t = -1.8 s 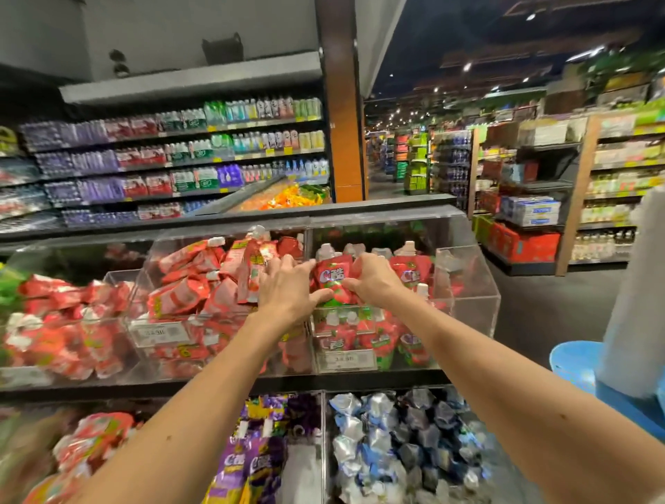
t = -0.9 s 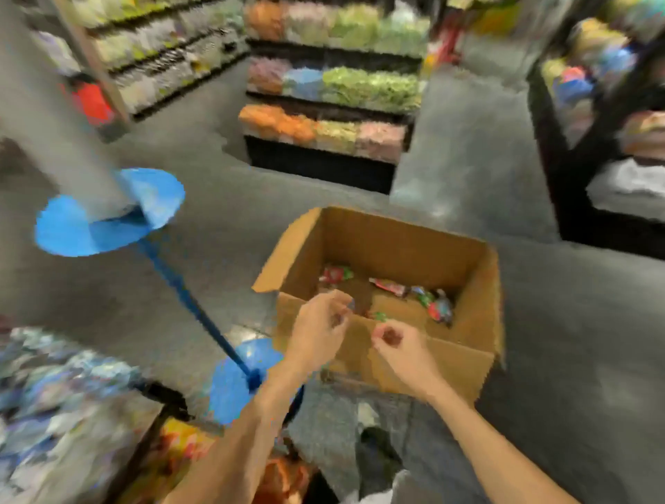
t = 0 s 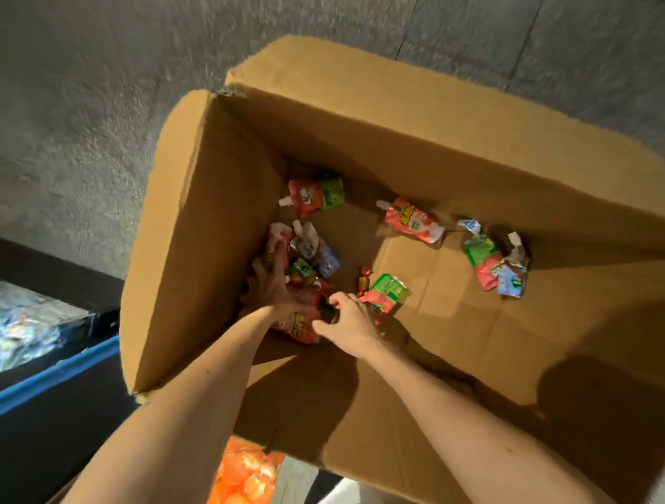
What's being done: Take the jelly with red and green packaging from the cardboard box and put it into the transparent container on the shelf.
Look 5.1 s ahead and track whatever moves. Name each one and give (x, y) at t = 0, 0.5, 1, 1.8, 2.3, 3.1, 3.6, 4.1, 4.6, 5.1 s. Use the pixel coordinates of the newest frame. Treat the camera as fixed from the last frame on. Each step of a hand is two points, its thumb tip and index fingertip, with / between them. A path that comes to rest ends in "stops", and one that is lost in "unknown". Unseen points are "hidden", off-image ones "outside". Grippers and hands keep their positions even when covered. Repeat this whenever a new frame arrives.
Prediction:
bunch of red jelly pouches: (279, 255) (290, 265) (331, 292) (239, 464) hidden hidden hidden hidden hidden hidden
red cartoon jelly pouch: (299, 324) (316, 323) (381, 283) (437, 467) hidden hidden hidden hidden hidden hidden
red cartoon jelly pouch: hidden hidden (368, 296) (360, 392) hidden hidden hidden hidden hidden hidden
left hand: (317, 306)/(280, 239) (316, 282)/(286, 243) (345, 264)/(345, 276) (239, 470)/(280, 449) unknown
right hand: (315, 321)/(329, 301) (320, 327)/(344, 290) (372, 282)/(393, 262) (410, 427)/(410, 392) unknown

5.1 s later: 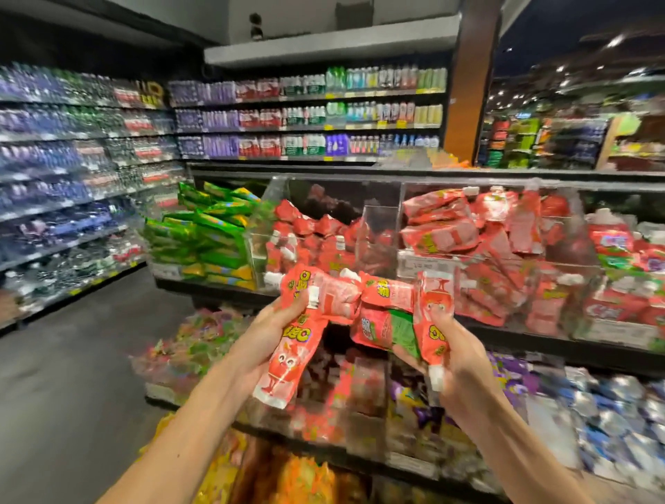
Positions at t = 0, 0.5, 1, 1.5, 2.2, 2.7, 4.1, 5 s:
bunch of red jelly pouches: (301, 327) (250, 216) (281, 200) (301, 220) (310, 222) (297, 229) (347, 204) (329, 187)
red cartoon jelly pouch: (433, 317) (379, 272) (389, 262) (387, 260) (387, 269) (388, 259) (379, 224) (406, 222)
red cartoon jelly pouch: (388, 293) (341, 244) (351, 238) (351, 238) (351, 248) (352, 239) (365, 210) (375, 207)
red and green jelly pouch: (387, 328) (334, 277) (346, 269) (347, 267) (344, 275) (347, 266) (352, 244) (362, 230)
left hand: (310, 296)/(320, 294) (261, 186)/(267, 191) (295, 175)/(294, 180) (313, 201)/(305, 197) (305, 232)/(297, 218) (313, 195)/(303, 206) (344, 146)/(335, 185) (328, 188)/(333, 179)
right hand: (430, 308)/(410, 305) (374, 257)/(363, 258) (385, 251)/(376, 253) (384, 248)/(372, 247) (382, 259)/(372, 256) (383, 249)/(371, 248) (373, 215)/(370, 221) (401, 213)/(391, 220)

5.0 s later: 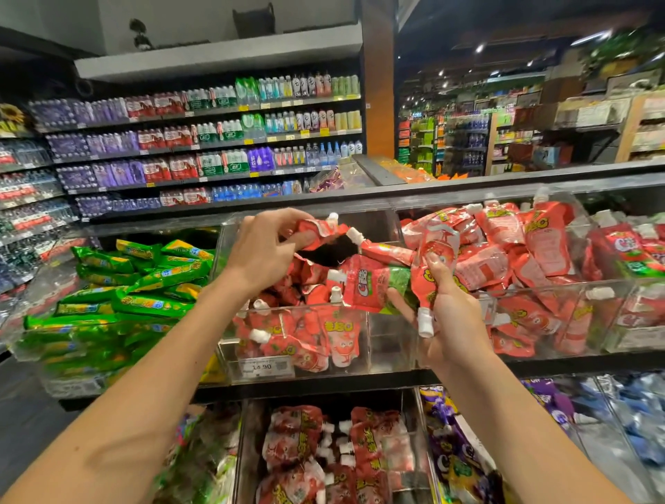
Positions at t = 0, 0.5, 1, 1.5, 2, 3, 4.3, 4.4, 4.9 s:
bunch of red jelly pouches: (315, 233) (316, 244) (327, 274) (318, 274) hidden hidden hidden hidden hidden
red cartoon jelly pouch: (432, 268) (434, 278) (437, 283) (429, 278) (345, 317) (286, 243) (316, 253) (319, 255) (335, 266)
red cartoon jelly pouch: (386, 253) (385, 262) (386, 266) (377, 257) (283, 279) (214, 275) (273, 270) (267, 268) (322, 225)
red and green jelly pouch: (374, 285) (380, 298) (380, 302) (369, 297) (304, 327) (198, 316) (257, 302) (251, 298) (293, 261)
left hand: (313, 234)/(317, 221) (307, 233)/(307, 232) (340, 255)/(338, 251) (312, 259)/(305, 268) (316, 257)/(347, 285) (224, 258)/(243, 260) (286, 254)/(286, 266) (279, 251)/(282, 264) (275, 190)/(320, 242)
right hand: (426, 257)/(409, 266) (427, 265)/(410, 275) (429, 270)/(412, 277) (421, 269)/(404, 273) (328, 307)/(324, 300) (306, 259)/(298, 230) (317, 240)/(328, 240) (319, 242)/(330, 236) (332, 223)/(331, 219)

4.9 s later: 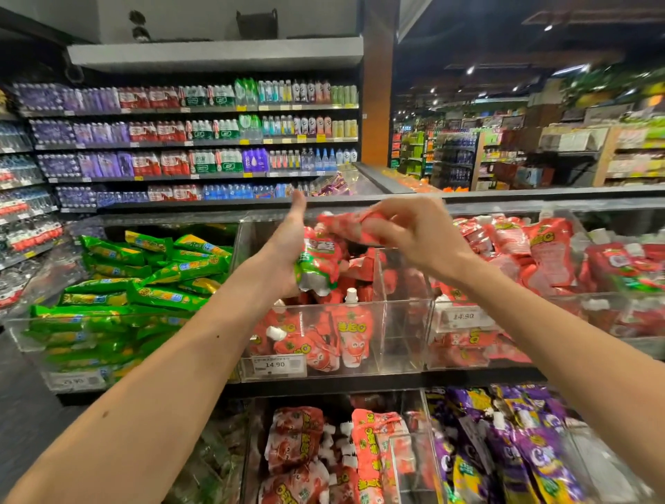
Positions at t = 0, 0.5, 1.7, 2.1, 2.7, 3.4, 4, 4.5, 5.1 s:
red cartoon jelly pouch: (351, 227) (356, 251) hidden hidden hidden hidden hidden hidden hidden
red and green jelly pouch: (319, 260) (313, 264) outside outside outside stops
left hand: (306, 190)/(345, 243) (300, 208)/(337, 250) outside outside outside outside outside outside outside
right hand: (362, 225)/(359, 221) (365, 244)/(362, 236) outside outside outside outside outside outside outside

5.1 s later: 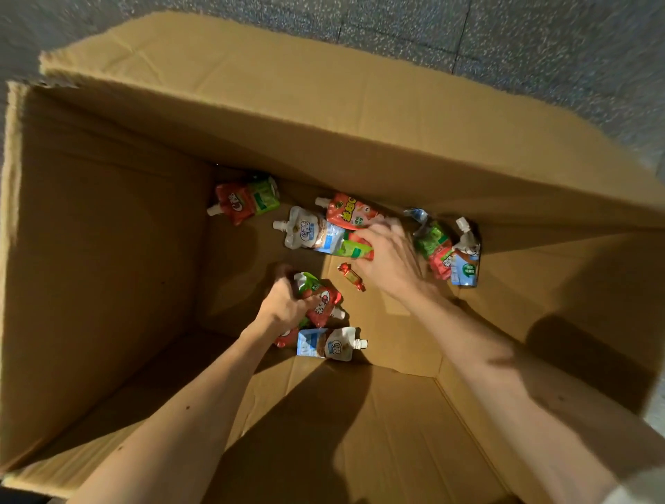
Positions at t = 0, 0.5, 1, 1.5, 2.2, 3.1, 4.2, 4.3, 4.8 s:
red and green jelly pouch: (317, 298) (299, 309) (270, 286) hidden hidden hidden hidden hidden hidden
red and green jelly pouch: (290, 330) (266, 332) (266, 307) hidden hidden hidden hidden hidden hidden
red and green jelly pouch: (356, 247) (346, 241) (356, 282) outside hidden hidden hidden hidden hidden
left hand: (319, 299)/(305, 290) (298, 318)/(284, 301) (271, 280)/(260, 281) unknown
right hand: (354, 262)/(354, 232) (340, 258)/(351, 231) (337, 279)/(349, 275) outside unknown

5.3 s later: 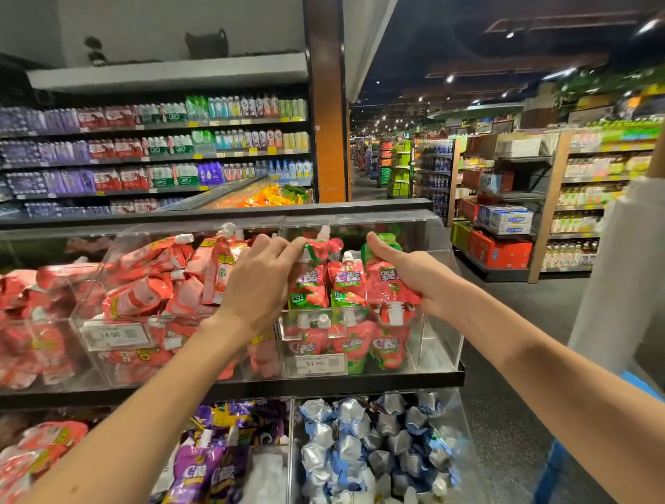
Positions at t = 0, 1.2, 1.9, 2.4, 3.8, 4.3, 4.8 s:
red and green jelly pouch: (314, 260) (310, 285) (310, 285) (310, 285) (310, 285) hidden hidden
red and green jelly pouch: (388, 275) (368, 272) (331, 251) (343, 245) hidden hidden hidden
red cartoon jelly pouch: (405, 293) (392, 301) (394, 277) (394, 283) outside outside outside
left hand: (297, 266)/(299, 240) (322, 266)/(360, 224) (322, 245)/(320, 230) (322, 241)/(320, 241) (9, 404)/outside outside outside
right hand: (364, 231)/(371, 268) (348, 251)/(341, 265) (406, 227)/(373, 259) (385, 268)/(369, 256) (15, 429)/(26, 393) outside outside

